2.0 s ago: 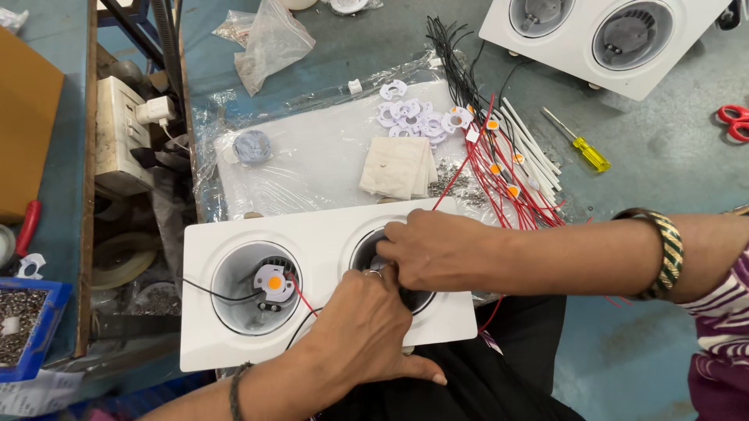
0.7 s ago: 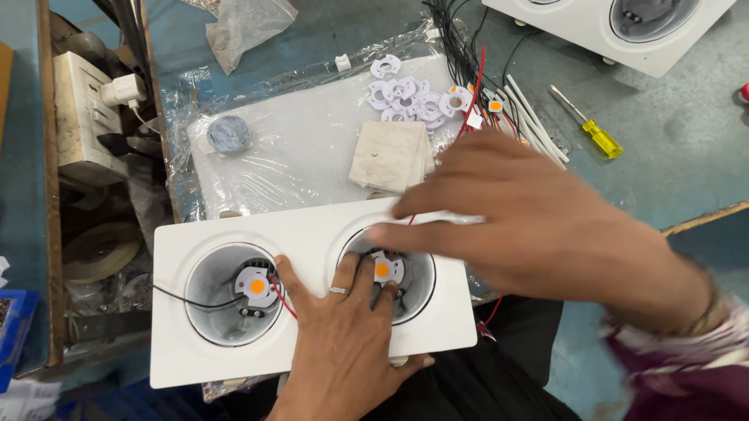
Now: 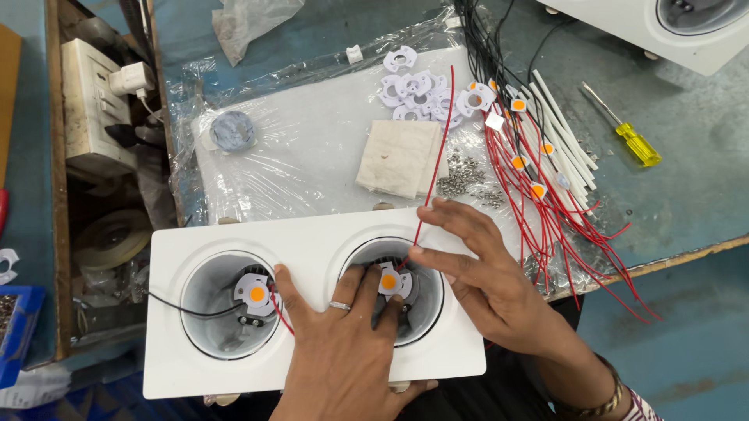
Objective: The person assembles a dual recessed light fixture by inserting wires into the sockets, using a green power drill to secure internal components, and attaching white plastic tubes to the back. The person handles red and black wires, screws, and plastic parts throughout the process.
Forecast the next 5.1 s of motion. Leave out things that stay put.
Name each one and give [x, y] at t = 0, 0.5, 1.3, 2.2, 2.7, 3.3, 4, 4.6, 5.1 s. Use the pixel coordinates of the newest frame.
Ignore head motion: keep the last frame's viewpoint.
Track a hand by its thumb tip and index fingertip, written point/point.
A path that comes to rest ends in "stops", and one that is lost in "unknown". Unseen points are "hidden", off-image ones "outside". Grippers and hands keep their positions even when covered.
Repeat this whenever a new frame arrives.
LED chip in white holder with red and black wires: [390, 282] [391, 286] [393, 287] [392, 287] [401, 283] [405, 279] [405, 281] [409, 279] [410, 272]
left hand: [435, 386]/[390, 295] [438, 382]/[391, 298] [399, 323]/[393, 296] [389, 329]/[397, 306] [434, 373]/[396, 299] [429, 378]/[393, 299] [433, 380]/[396, 305] [425, 376]/[400, 322] [442, 348]/[399, 302]
right hand: [449, 276]/[414, 257] [452, 280]/[414, 262] [533, 213]/[531, 190] [487, 172]/[491, 169] [492, 177]/[497, 173] [496, 170]/[501, 164] [438, 291]/[440, 286] [427, 276]/[426, 272] unknown

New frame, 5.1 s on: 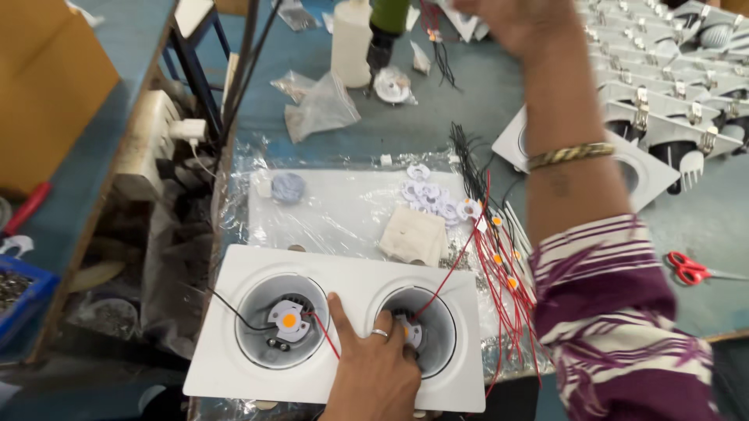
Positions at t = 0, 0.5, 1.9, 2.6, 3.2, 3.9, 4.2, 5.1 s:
green electric screwdriver: [387, 23] [496, 129] [576, 315] [576, 241] [441, 81] hidden hidden hidden
left hand: [432, 406]/[395, 358] [426, 419]/[399, 364] [414, 412]/[394, 373] outside/[397, 348] [393, 381]/[404, 344] [306, 391]/[311, 340] [352, 409]/[345, 333] [366, 401]/[355, 325]

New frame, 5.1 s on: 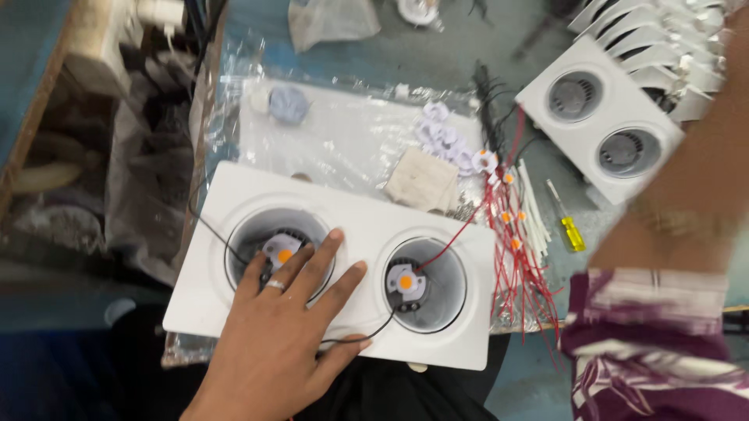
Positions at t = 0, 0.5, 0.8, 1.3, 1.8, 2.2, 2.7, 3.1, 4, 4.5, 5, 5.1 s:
green electric screwdriver: hidden [512, 3] [617, 291] [611, 276] [610, 287] [615, 284] [605, 312] [592, 306] [627, 326] [616, 341] [625, 348] [626, 348]
left hand: [360, 345]/[356, 269] [365, 338]/[360, 267] [374, 340]/[364, 269] [373, 343]/[363, 274] [376, 347]/[365, 278] [378, 346]/[367, 277] [382, 353]/[370, 281] [379, 349]/[367, 278] stops
right hand: [620, 44]/[602, 0] outside outside/[594, 255] [747, 324]/[575, 258] [739, 348]/[554, 279] outside/[577, 268] [628, 333]/[536, 275] [616, 324]/[514, 265] [743, 388]/[586, 299] [625, 334]/[559, 325] [643, 350]/[568, 333] [659, 357]/[572, 330]

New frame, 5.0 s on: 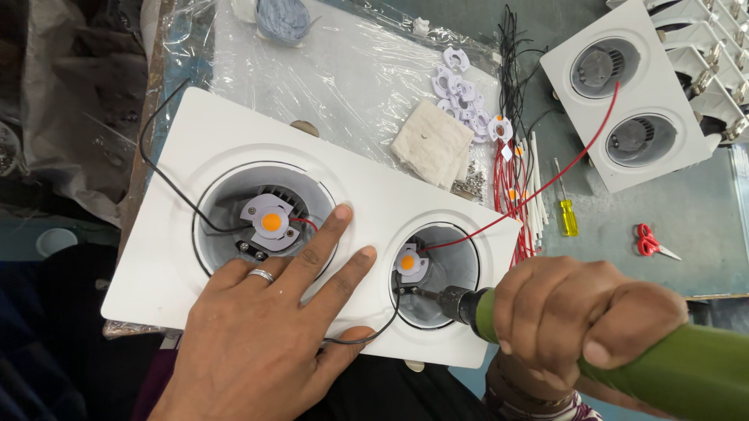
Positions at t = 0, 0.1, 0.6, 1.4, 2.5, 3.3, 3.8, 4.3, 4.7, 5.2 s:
green electric screwdriver: [620, 349] [623, 349] [614, 349] [608, 346] [465, 201] [479, 214] [495, 178] [512, 182] [535, 57] [557, 93]
left hand: [368, 333]/[361, 259] [368, 332]/[361, 258] [367, 335]/[362, 263] [364, 341]/[361, 263] [245, 238]/[273, 198] [238, 228]/[188, 115] [236, 229]/[181, 123] [229, 226]/[189, 127] [224, 223]/[193, 151] [270, 240]/[269, 243]
right hand: [697, 387]/[604, 351] [714, 397]/[610, 349] [682, 401]/[600, 347] [635, 378]/[590, 344] [548, 241]/[405, 194] [586, 291]/[372, 225] [476, 286]/[290, 205] [383, 248]/[264, 215] [571, 177]/[311, 159] [714, 167]/[456, 146]

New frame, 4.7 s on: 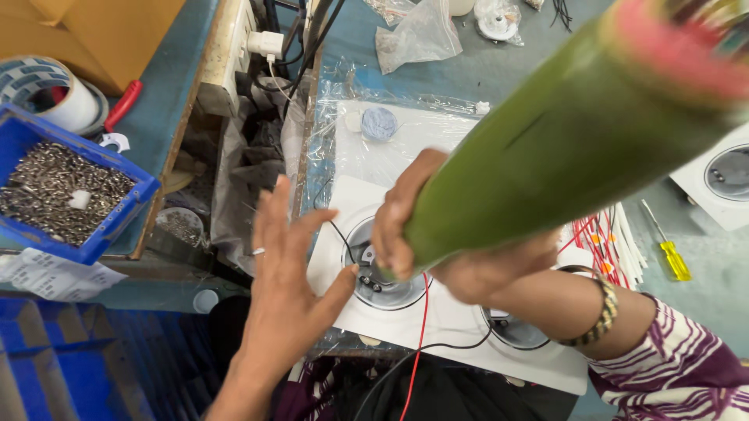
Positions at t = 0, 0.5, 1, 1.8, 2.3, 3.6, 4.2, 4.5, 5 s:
green electric screwdriver: [550, 146] [585, 158] [586, 173] [558, 232] [538, 225] [543, 259] [557, 257] [559, 241] [565, 155]
left hand: [350, 269]/[333, 221] [376, 285]/[375, 287] [384, 284]/[375, 287] [360, 321]/[318, 307] [326, 362]/[346, 285] [324, 360]/[349, 282] [330, 361]/[348, 295] [360, 322]/[361, 289] [380, 279]/[382, 275]
right hand: [581, 214]/[414, 218] [737, 196]/[514, 200] [717, 210]/[529, 196] [665, 280]/[475, 243] [611, 279]/[443, 249] [523, 291]/[418, 270] [583, 318]/[428, 267] [633, 276]/[456, 250] [727, 181]/[544, 158]

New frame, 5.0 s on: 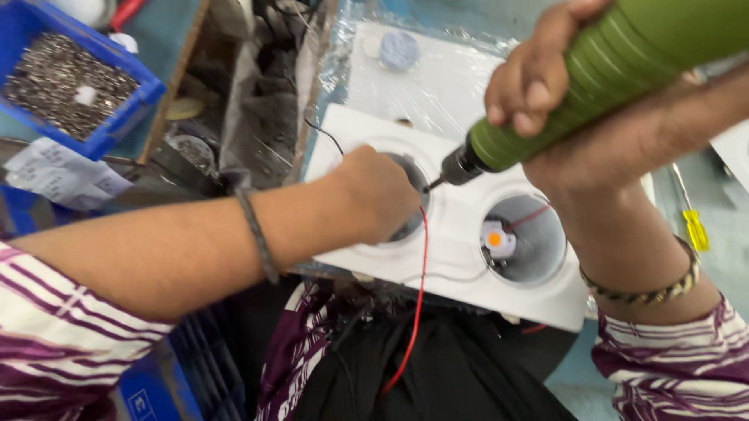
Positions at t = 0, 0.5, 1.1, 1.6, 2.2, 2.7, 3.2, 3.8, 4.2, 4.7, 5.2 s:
green electric screwdriver: [603, 68] [532, 115] [516, 96] [514, 89] [504, 82] [603, 117] [616, 163] [578, 213] [566, 217] [559, 226] [688, 122]
left hand: [384, 214]/[386, 212] [354, 200]/[354, 201] [359, 206]/[354, 207] [358, 203]/[368, 190] [377, 191]/[382, 188] [373, 204]/[381, 201] [368, 220]/[372, 224] [390, 227]/[396, 230] [387, 227]/[401, 230] [383, 229]/[401, 233] [372, 226]/[383, 219]
right hand: outside/[578, 73] outside/[544, 97] [733, 31]/[551, 74] [731, 5]/[553, 55] [725, 8]/[545, 45] outside/[568, 111] [698, 227]/[502, 173] [710, 251]/[532, 196] [676, 282]/[505, 196] [594, 285]/[498, 220] outside/[716, 81]

